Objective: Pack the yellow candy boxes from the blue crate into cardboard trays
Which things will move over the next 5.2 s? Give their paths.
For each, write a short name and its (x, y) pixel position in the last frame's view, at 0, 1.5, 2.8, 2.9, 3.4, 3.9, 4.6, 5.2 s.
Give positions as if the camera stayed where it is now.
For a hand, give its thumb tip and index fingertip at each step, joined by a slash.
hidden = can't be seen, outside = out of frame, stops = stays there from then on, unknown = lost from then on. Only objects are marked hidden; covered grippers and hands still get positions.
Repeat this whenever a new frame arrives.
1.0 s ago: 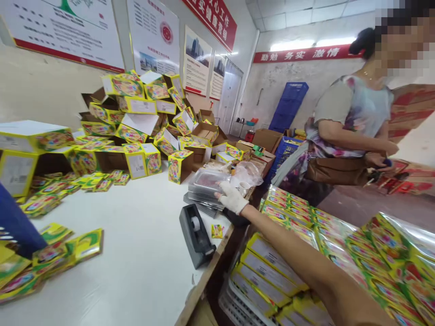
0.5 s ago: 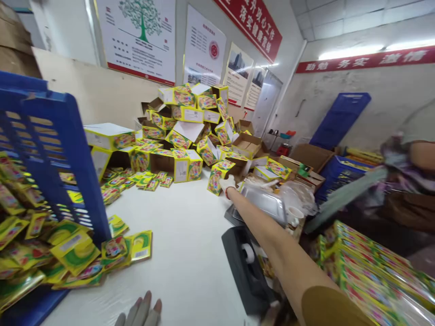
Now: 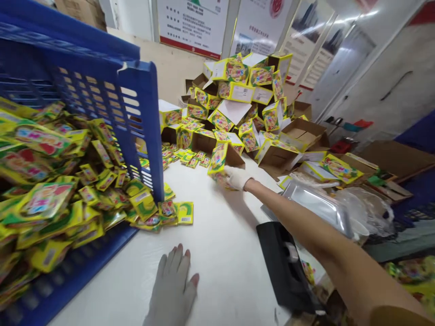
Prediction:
yellow cardboard tray with brown interior: hidden outside outside outside (232, 318) stops
left hand: (187, 273)/(189, 253) outside outside outside outside outside outside outside

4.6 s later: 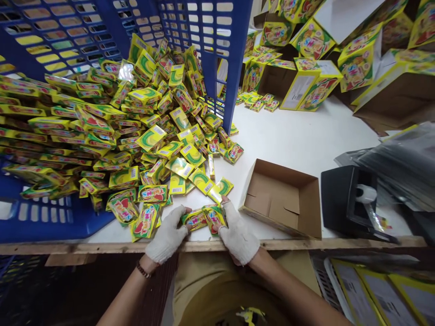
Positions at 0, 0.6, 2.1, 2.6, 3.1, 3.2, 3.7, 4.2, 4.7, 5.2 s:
yellow cardboard tray with brown interior: (282, 199) (282, 199) (282, 199) (282, 199) (274, 204) (273, 204) stops
stack of yellow candy boxes: (204, 219) (202, 227) (227, 229) (311, 180) (273, 220) (267, 221) (261, 227) stops
stack of yellow candy boxes: hidden hidden hidden hidden hidden hidden hidden (222, 207) (209, 208) (201, 234)
left hand: (189, 224)/(192, 213) (156, 222)/(145, 212) unknown
right hand: (216, 226)/(214, 206) (203, 235)/(204, 223) (211, 232)/(207, 208) (283, 180)/(290, 158) unknown

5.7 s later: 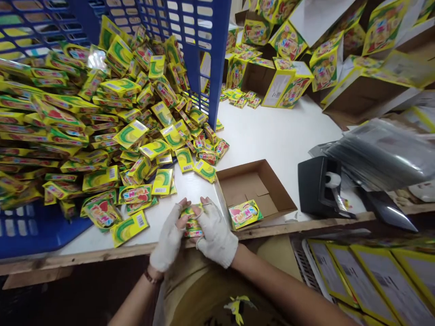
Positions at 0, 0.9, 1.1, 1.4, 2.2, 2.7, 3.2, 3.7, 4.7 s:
stack of yellow candy boxes: (192, 221) (241, 195) stops
stack of yellow candy boxes: hidden hidden hidden hidden (192, 216) (180, 227) (188, 208) (183, 220) (240, 181)
left hand: (184, 212)/(183, 197) (236, 207)/(225, 185) (209, 195)/(202, 180) (168, 190)/(164, 182) (177, 186)/(178, 186) (141, 209)/(139, 200) (172, 202)/(180, 196) (163, 203)/(175, 195) (271, 229)/(252, 203)
right hand: (194, 235)/(190, 207) (229, 191)/(237, 196) (232, 195)/(231, 193) (233, 181)/(227, 176) (195, 224)/(193, 219) (195, 230)/(184, 219) unknown

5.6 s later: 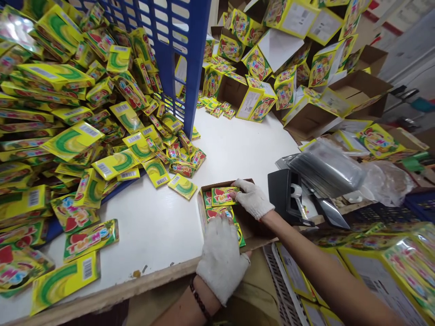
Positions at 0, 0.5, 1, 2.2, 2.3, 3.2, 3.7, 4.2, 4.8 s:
stack of yellow candy boxes: (222, 197) (213, 194) stops
stack of yellow candy boxes: hidden hidden hidden (140, 271) (136, 265) (150, 264) (145, 271) (252, 229) (245, 230)
left hand: (249, 250)/(232, 220) (208, 216)/(199, 197) (184, 199)/(191, 188) (120, 234)/(125, 233) (94, 224)/(87, 228) (132, 246)/(140, 232) (98, 234)/(136, 217) (232, 262)/(227, 249) (230, 251)/(228, 251)
right hand: (227, 192)/(227, 190) (224, 196)/(221, 190) (224, 197)/(227, 185) (154, 265)/(151, 254) (148, 267)/(147, 253) (156, 276)/(150, 235) (155, 273)/(151, 248) (258, 231)/(252, 220) (247, 232)/(234, 224)

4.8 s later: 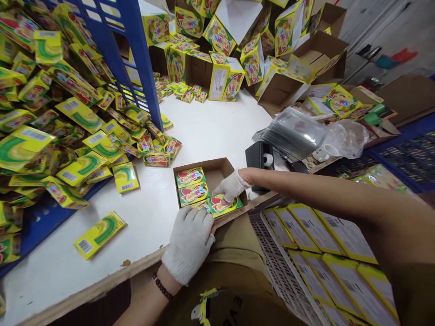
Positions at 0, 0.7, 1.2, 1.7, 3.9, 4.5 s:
stack of yellow candy boxes: hidden hidden hidden (120, 226) (113, 262) (139, 243)
left hand: (211, 225)/(210, 225) (213, 228)/(210, 225) (200, 231)/(204, 223) (119, 233)/(109, 217) (81, 241)/(102, 235) (102, 233)/(119, 220)
right hand: (226, 206)/(216, 203) (214, 213)/(214, 201) (221, 212)/(212, 202) (204, 198)/(197, 194) (125, 267)/(113, 248) (147, 243)/(134, 219)

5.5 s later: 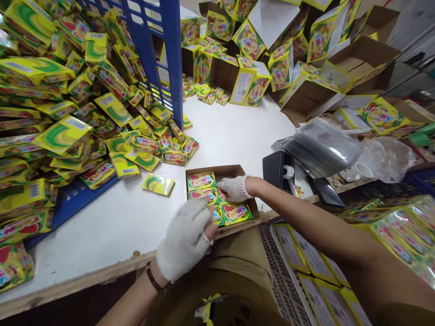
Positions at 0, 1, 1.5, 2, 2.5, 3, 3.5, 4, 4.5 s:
yellow candy box: (158, 185) (204, 182) (220, 175) (231, 171) (231, 177) (232, 178) (230, 176) (222, 175) (221, 170)
left hand: (210, 222)/(215, 213) (189, 189)/(196, 193) (213, 201)/(211, 201) (235, 190)/(238, 181) (236, 193)/(237, 180) (240, 198)/(240, 183) (225, 178)/(223, 177) (212, 199)/(207, 202) (213, 200)/(210, 202)
right hand: (227, 198)/(219, 192) (219, 178)/(214, 177) (227, 171)/(225, 171) (237, 180)/(232, 174) (237, 180)/(230, 173) (236, 183)/(230, 176) (240, 183)/(234, 171) (229, 181)/(231, 171) (228, 169)/(225, 164)

